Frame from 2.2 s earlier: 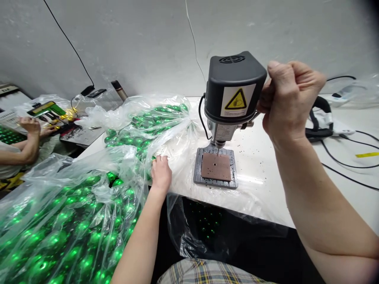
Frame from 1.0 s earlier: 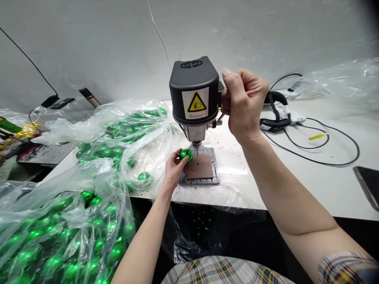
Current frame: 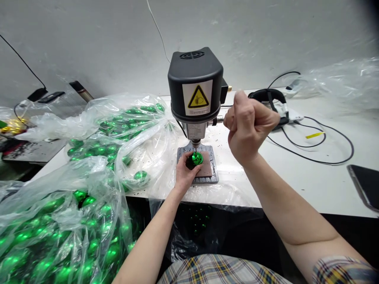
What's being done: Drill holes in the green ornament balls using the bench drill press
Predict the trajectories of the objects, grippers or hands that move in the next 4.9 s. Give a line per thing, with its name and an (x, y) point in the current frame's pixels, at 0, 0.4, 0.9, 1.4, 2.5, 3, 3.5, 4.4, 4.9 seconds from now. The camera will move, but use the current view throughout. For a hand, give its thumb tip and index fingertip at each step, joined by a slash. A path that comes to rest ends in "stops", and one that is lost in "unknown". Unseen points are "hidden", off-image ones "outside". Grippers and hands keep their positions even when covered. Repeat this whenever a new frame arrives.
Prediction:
drill press feed lever: (224, 120) (222, 125) (224, 128) (224, 113) stops
green ornament ball: (197, 159) (197, 158) (196, 159) (207, 211) hidden hidden hidden hidden hidden
green ornament ball: (140, 177) (140, 177) (140, 177) (140, 177) (140, 177) (140, 177) (161, 141) (196, 157) (198, 157)
left hand: (202, 165)/(193, 153) (202, 164)/(193, 154) (202, 165)/(192, 155) (207, 219)/(211, 209) (145, 179)/(142, 173) (149, 159)/(145, 160) (167, 139)/(162, 137) (198, 161)/(190, 153) (201, 162)/(194, 153)
right hand: (238, 95)/(239, 130) (227, 131)/(241, 150) (223, 141)/(239, 156) (229, 54)/(237, 91) (233, 62)/(237, 99) (233, 64)/(237, 99) (234, 62)/(238, 100) (240, 61)/(240, 97) (236, 65)/(241, 102)

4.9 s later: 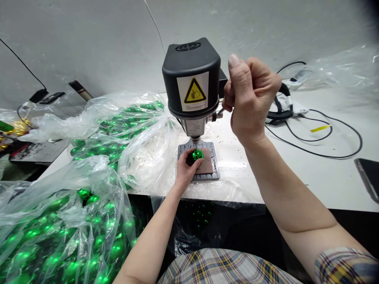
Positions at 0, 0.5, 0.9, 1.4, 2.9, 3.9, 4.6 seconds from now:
drill press feed lever: (223, 110) (221, 116) (222, 121) (221, 108) (219, 106) (223, 108) (223, 109)
green ornament ball: (197, 155) (195, 155) (196, 155) (190, 163) hidden hidden hidden
green ornament ball: hidden hidden hidden hidden hidden (184, 157) (197, 156)
left hand: (202, 159)/(194, 150) (202, 159)/(194, 150) (202, 159)/(194, 151) (200, 167)/(190, 160) unknown
right hand: (233, 56)/(240, 95) (234, 95)/(236, 128) (225, 129)/(241, 147) (229, 52)/(235, 96) (225, 56)/(235, 96) (232, 52)/(239, 95) (229, 57)/(242, 93)

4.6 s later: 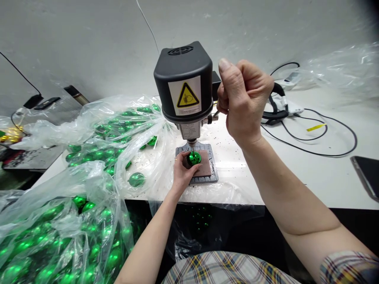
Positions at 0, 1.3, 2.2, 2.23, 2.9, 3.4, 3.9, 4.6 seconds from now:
drill press feed lever: (217, 112) (215, 121) (216, 111) (216, 111) (214, 111) (215, 111) (218, 111) (218, 112)
green ornament ball: (194, 159) (195, 158) (189, 165) (189, 170) hidden hidden hidden hidden
green ornament ball: (152, 141) (152, 141) (152, 141) (152, 141) (150, 142) (164, 144) (184, 159) (194, 158)
left hand: (200, 164)/(189, 154) (201, 164)/(191, 154) (197, 169)/(186, 161) (199, 175)/(188, 166) (152, 141)/(154, 144) (159, 138)/(161, 138) (189, 163)/(181, 154) (199, 161)/(192, 152)
right hand: (221, 61)/(236, 96) (223, 122)/(238, 143) (216, 50)/(226, 90) (217, 48)/(226, 89) (216, 57)/(228, 97) (219, 57)/(232, 97) (227, 57)/(237, 93) (222, 59)/(236, 98)

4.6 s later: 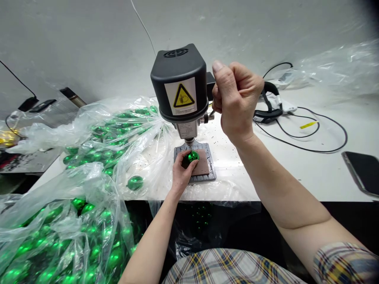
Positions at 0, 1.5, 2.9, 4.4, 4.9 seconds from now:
drill press feed lever: (213, 112) (213, 125) (210, 115) (213, 112) (214, 112)
green ornament ball: (135, 183) (135, 183) hidden (179, 160) (190, 159)
left hand: (197, 160)/(190, 152) (197, 161)/(188, 153) (143, 187)/(140, 180) (181, 162)/(174, 153) (195, 162)/(188, 153)
right hand: (215, 62)/(230, 98) (211, 139)/(231, 153) (215, 65)/(219, 98) (218, 62)/(229, 99) (218, 60)/(229, 99)

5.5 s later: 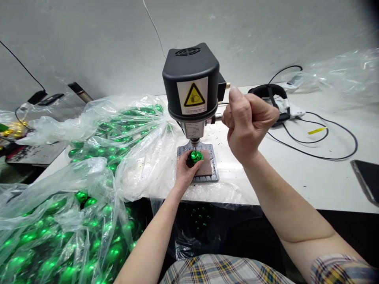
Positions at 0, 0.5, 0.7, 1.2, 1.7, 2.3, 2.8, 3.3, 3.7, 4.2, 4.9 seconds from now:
drill press feed lever: (221, 119) (220, 124) (222, 126) (220, 109) (218, 110) (217, 106) (216, 103) (217, 106) (219, 109) stops
green ornament ball: (196, 157) (195, 158) (195, 158) (197, 193) hidden hidden hidden hidden hidden hidden hidden
green ornament ball: hidden hidden hidden hidden hidden hidden hidden (152, 138) (165, 151) (168, 149) (184, 161)
left hand: (201, 160)/(194, 150) (202, 160)/(194, 151) (201, 161)/(194, 151) (205, 195)/(198, 182) (152, 149)/(153, 147) (152, 137)/(153, 130) (153, 128)/(153, 123) (159, 138)/(156, 138) (171, 155)/(167, 145) (161, 146)/(166, 143) (190, 165)/(181, 154)
right hand: (233, 92)/(238, 126) (224, 134)/(240, 151) (222, 139)/(238, 154) (221, 42)/(230, 80) (221, 59)/(229, 89) (221, 57)/(228, 90) (220, 59)/(224, 89) (223, 56)/(228, 91) (226, 52)/(231, 91) (225, 50)/(234, 91) (231, 42)/(234, 86)

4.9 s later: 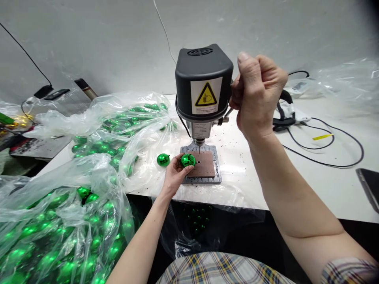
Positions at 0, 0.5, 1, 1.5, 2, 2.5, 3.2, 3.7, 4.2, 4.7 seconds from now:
drill press feed lever: (229, 111) (231, 108) (231, 108) (230, 117) (228, 121) (228, 119) (228, 113) (229, 115) (230, 114) (233, 113)
green ornament ball: (188, 161) (196, 158) (199, 157) (200, 158) (200, 158) (199, 158) (202, 199) (206, 215) hidden hidden
green ornament ball: (163, 160) (163, 160) (163, 160) (163, 160) (163, 160) (163, 160) (163, 160) (163, 160) (165, 158) (188, 159)
left hand: (193, 166)/(185, 154) (203, 164)/(194, 152) (204, 163)/(197, 150) (203, 165)/(196, 152) (204, 165)/(195, 154) (204, 164)/(195, 154) (209, 211)/(204, 197) (209, 229)/(212, 226) (169, 160)/(166, 154) (194, 162)/(184, 153)
right hand: (247, 43)/(245, 87) (243, 32)/(247, 80) (244, 30)/(247, 80) (246, 79)/(246, 116) (240, 120)/(248, 146) (244, 104)/(245, 136) (237, 58)/(245, 94) (249, 63)/(244, 95) (243, 57)/(246, 98) (250, 54)/(245, 94)

